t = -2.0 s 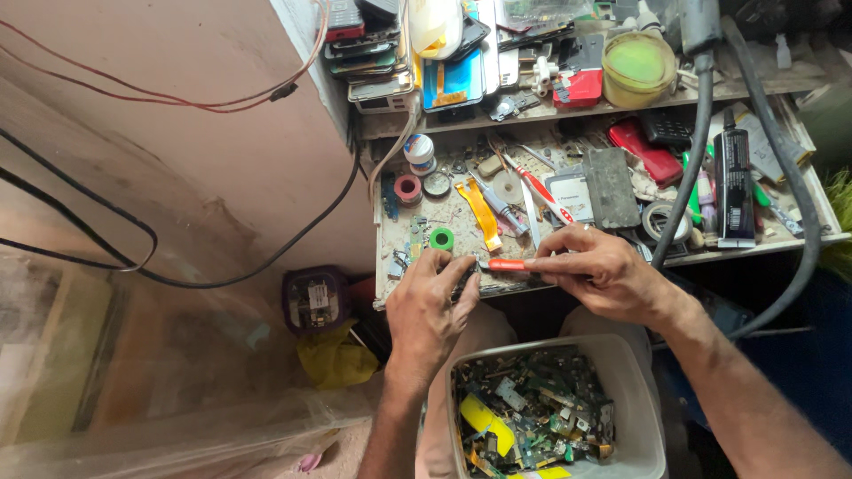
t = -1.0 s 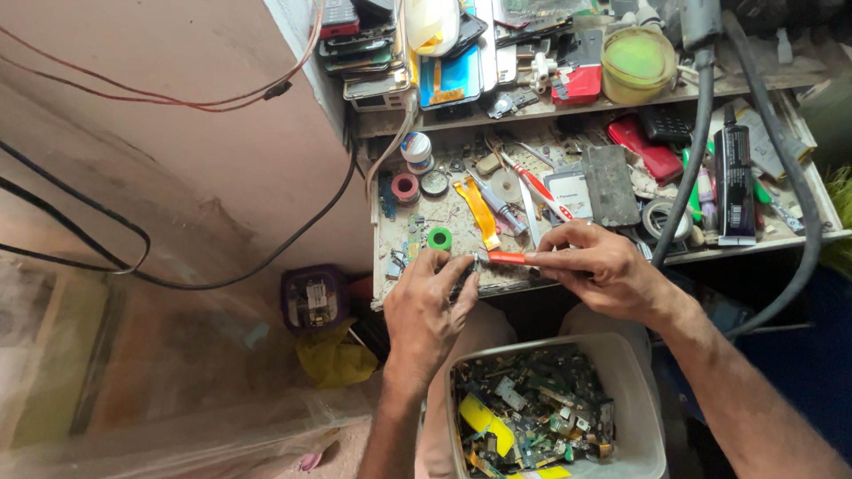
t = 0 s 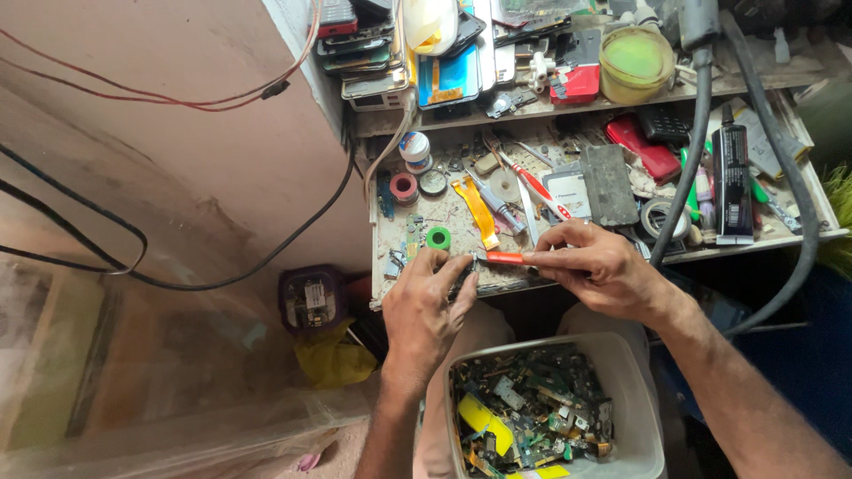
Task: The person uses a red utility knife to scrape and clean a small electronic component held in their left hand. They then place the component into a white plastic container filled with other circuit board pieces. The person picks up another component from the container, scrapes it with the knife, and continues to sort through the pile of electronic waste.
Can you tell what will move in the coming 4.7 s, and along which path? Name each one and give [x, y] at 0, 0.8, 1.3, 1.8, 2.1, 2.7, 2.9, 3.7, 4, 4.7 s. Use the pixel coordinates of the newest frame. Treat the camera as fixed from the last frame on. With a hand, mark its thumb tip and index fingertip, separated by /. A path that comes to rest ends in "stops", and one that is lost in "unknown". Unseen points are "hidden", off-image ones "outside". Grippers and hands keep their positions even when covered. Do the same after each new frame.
red utility knife: [514, 259] [544, 244] [552, 244] [546, 244] [543, 237] [540, 250] [541, 252] [527, 267] stops
left hand: [476, 277]/[468, 257] [481, 275]/[462, 258] [466, 277]/[456, 276] [466, 256]/[470, 243] [483, 271]/[463, 252] [483, 276]/[469, 247] [484, 278]/[467, 252] [479, 279]/[475, 250] stops
right hand: [549, 273]/[524, 258] [560, 262]/[546, 241] [563, 261]/[551, 240] [563, 263]/[551, 242] [565, 257]/[549, 233] [558, 268]/[545, 245] [558, 270]/[546, 246] [564, 281]/[543, 261] stops

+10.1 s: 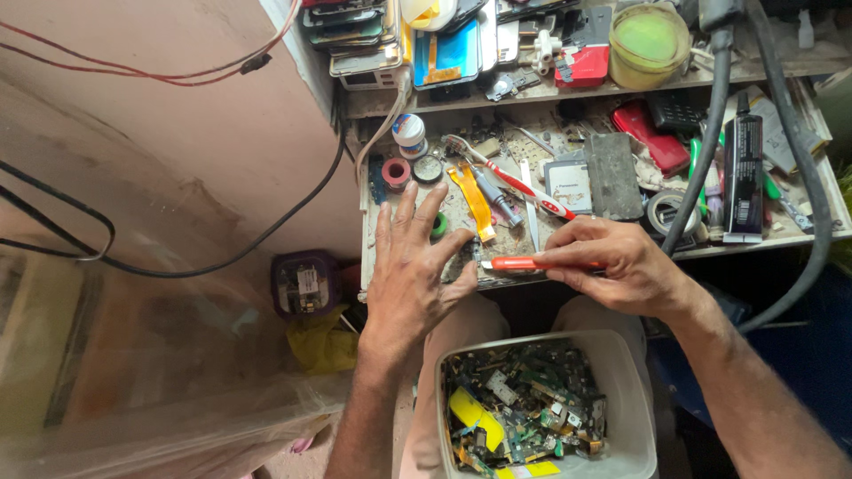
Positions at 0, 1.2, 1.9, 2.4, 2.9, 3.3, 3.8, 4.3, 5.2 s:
red utility knife: [524, 263] [530, 260] [529, 258] [538, 257] [540, 255] [533, 259] stops

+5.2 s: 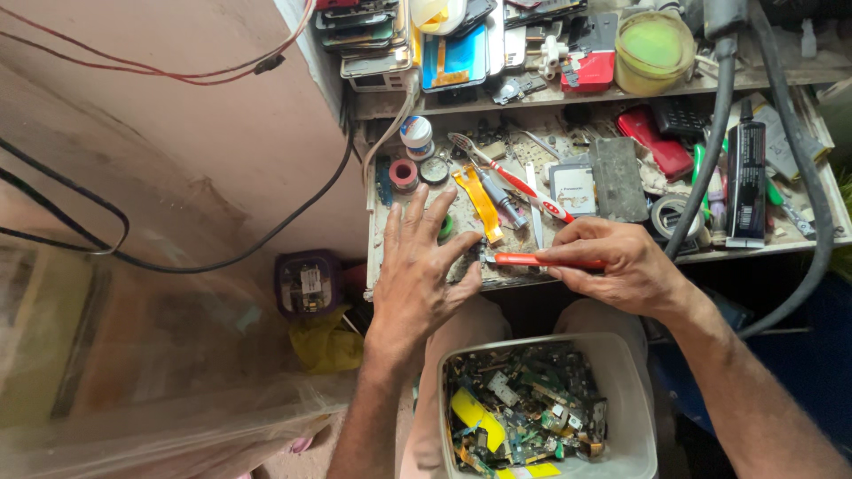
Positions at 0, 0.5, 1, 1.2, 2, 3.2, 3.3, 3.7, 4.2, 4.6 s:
red utility knife: [535, 259] [548, 255] [568, 257] [568, 260] [561, 252] [544, 252] stops
small circuit board piece with metal tip: [481, 251] [480, 252] [473, 252] [477, 250] [467, 270] [461, 268] stops
left hand: [476, 268]/[476, 236] [476, 269]/[476, 237] [477, 266]/[474, 226] [476, 267]/[471, 238] [446, 301]/[464, 273] [442, 295]/[458, 276] [441, 295]/[457, 276] [442, 289]/[453, 275] stops
right hand: [558, 276]/[541, 254] [566, 268]/[551, 249] [571, 265]/[557, 245] [570, 264]/[556, 245] stops

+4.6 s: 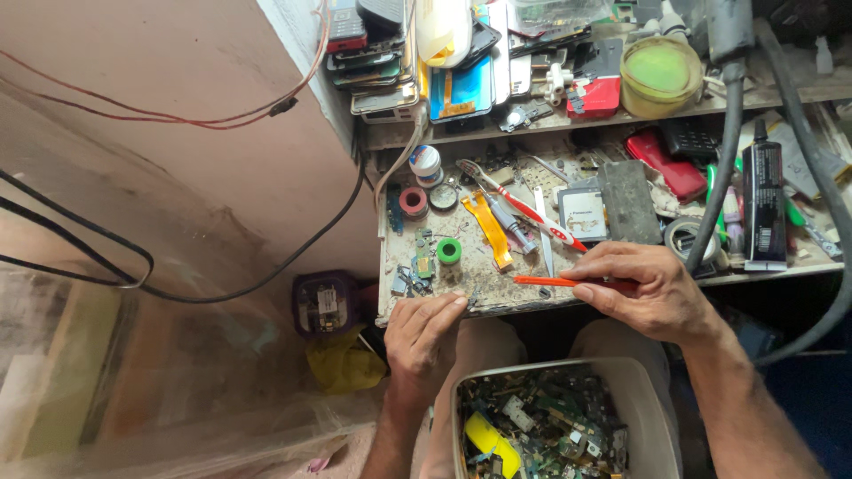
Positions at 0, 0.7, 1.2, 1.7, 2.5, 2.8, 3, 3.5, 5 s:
red utility knife: [559, 282] [558, 280] [561, 281] [527, 301] [535, 281] [550, 286] stops
small circuit board piece with metal tip: [471, 298] [474, 296] [469, 297] [433, 311] [456, 300] [527, 281] [564, 246] [707, 53] hidden
left hand: [456, 312]/[462, 299] [463, 324]/[472, 310] [454, 319]/[468, 310] [433, 318]/[425, 309] [452, 305]/[451, 299] [516, 289]/[515, 280] [553, 253]/[553, 244] outside unknown
right hand: [582, 293]/[569, 276] [585, 292]/[569, 273] [584, 292]/[569, 274] [543, 311]/[540, 301] [546, 309]/[543, 284] [554, 303]/[544, 277] [586, 267]/[577, 246] [732, 76]/[737, 48] [695, 344]/[682, 321]

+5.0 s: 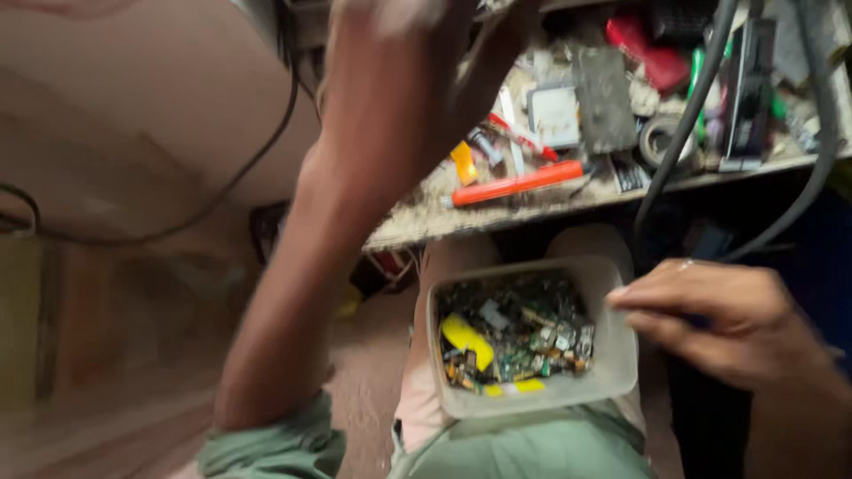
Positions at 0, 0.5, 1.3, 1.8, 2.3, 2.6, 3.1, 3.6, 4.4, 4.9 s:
right hand: [634, 309]/[621, 287] [552, 412]/[547, 388] [519, 403]/[521, 391] [531, 416]/[520, 390] [544, 416]/[545, 401] [554, 400]/[561, 395] [517, 417]/[515, 400] [516, 423]/[513, 402] [524, 407]/[499, 373] [520, 392]/[495, 373]

